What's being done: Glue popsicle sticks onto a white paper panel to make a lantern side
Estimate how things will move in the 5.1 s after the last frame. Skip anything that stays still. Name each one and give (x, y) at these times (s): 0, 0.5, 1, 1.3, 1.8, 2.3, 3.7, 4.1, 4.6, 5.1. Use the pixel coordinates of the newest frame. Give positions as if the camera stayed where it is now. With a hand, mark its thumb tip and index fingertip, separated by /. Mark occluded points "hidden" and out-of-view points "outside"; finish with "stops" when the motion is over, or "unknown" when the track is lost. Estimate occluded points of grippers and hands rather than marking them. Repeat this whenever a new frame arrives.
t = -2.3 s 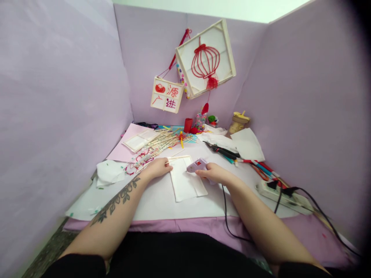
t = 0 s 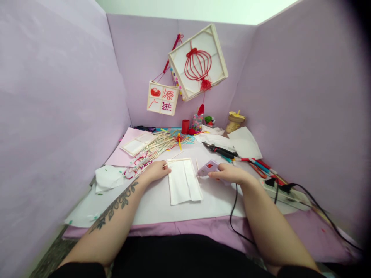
lilac hot glue gun: (209, 168) (215, 155) (209, 159) stops
thin wooden stick: hidden hidden hidden hidden hidden hidden (190, 173) (191, 173) (191, 173) (182, 177)
left hand: (170, 170)/(165, 172) (170, 168)/(165, 170) (170, 168)/(166, 169) (169, 168)/(166, 169) (170, 168)/(166, 169) (170, 169)/(167, 168) (183, 173)/(181, 176) (184, 174)/(183, 178) (184, 175)/(184, 178) (169, 166)/(171, 168)
right hand: (208, 174)/(216, 179) (215, 157)/(211, 161) (216, 164)/(207, 158) (193, 192)/(199, 185) (198, 179)/(197, 172) (199, 179)/(200, 175) (203, 159)/(200, 160) (200, 161)/(200, 165) (200, 163)/(200, 167) (189, 180)/(182, 179)

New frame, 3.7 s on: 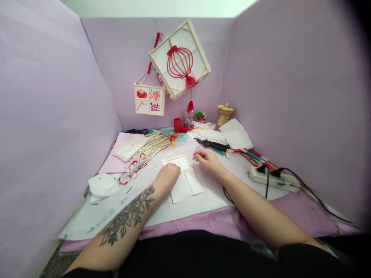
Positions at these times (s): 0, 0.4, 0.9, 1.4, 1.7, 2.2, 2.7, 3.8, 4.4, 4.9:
thin wooden stick: (185, 171) (185, 172) (185, 171) (176, 177) (176, 176) (176, 176) (176, 177) (175, 177) (177, 175) (180, 174)
left hand: (177, 172)/(177, 175) (178, 173)/(178, 177) (179, 174)/(179, 177) (163, 167)/(166, 169) (167, 175)/(169, 177) stops
right hand: (195, 156)/(193, 157) (193, 158)/(193, 162) (193, 160)/(193, 164) (184, 179)/(176, 178) (183, 178)/(176, 176) (184, 181)/(177, 177) (183, 181)/(176, 177) (180, 181)/(174, 176) (177, 186)/(171, 179) (184, 167)/(178, 167)

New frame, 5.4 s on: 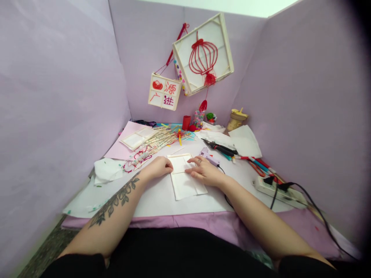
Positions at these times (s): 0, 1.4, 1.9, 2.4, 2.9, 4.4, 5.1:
left hand: (171, 170)/(173, 172) (196, 180)/(194, 171) (197, 182)/(193, 172) (198, 183)/(192, 173) (198, 180)/(196, 172) (195, 179)/(192, 173) (194, 179)/(192, 174)
right hand: (190, 173)/(185, 173) (200, 168)/(199, 167) stops

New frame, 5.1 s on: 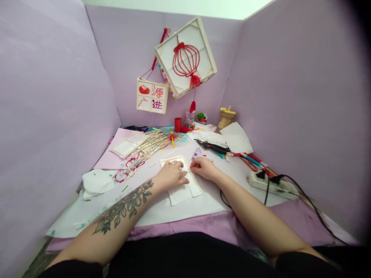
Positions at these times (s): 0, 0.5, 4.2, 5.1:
lilac hot glue gun: (199, 154) (199, 154) (202, 165) (203, 165)
right hand: (194, 169)/(191, 170) (198, 166)/(192, 167) (198, 171)/(207, 176) (199, 170)/(208, 174)

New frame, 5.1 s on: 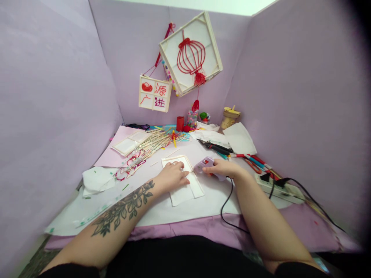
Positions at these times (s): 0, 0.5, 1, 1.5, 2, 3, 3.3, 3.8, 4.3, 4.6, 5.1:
lilac hot glue gun: (205, 165) (202, 163) (200, 161) (206, 151) (207, 151) (206, 152) (198, 161) (182, 171) (179, 173) stops
left hand: (189, 182)/(187, 177) (189, 182)/(187, 177) (188, 182)/(188, 176) (191, 185)/(188, 176) (192, 187)/(188, 176) (178, 164)/(181, 162) (159, 167)/(159, 169) (165, 170)/(162, 172) stops

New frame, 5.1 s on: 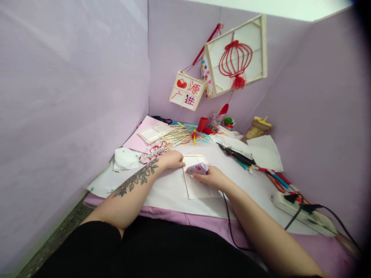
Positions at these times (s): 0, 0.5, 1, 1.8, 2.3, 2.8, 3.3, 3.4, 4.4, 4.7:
lilac hot glue gun: (198, 168) (199, 169) (198, 170) (232, 162) (233, 166) hidden hidden hidden (237, 171) (237, 171)
thin wooden stick: hidden hidden hidden hidden hidden hidden (197, 139) (201, 141) (207, 184) (205, 191)
left hand: (184, 165)/(180, 164) (184, 165)/(180, 165) (184, 165)/(180, 164) (183, 163)/(180, 163) (175, 152)/(174, 154) (173, 155)/(171, 156) (172, 148)/(172, 149) (172, 149)/(172, 150) (189, 179)/(187, 176) (189, 179)/(187, 177)
right hand: (193, 175)/(196, 176) (194, 176)/(196, 176) (194, 176)/(196, 177) (232, 166)/(223, 171) (241, 171)/(232, 163) (210, 155)/(205, 153) (197, 146)/(198, 147) (199, 145)/(201, 147) (216, 188)/(212, 191) (215, 191)/(210, 194)

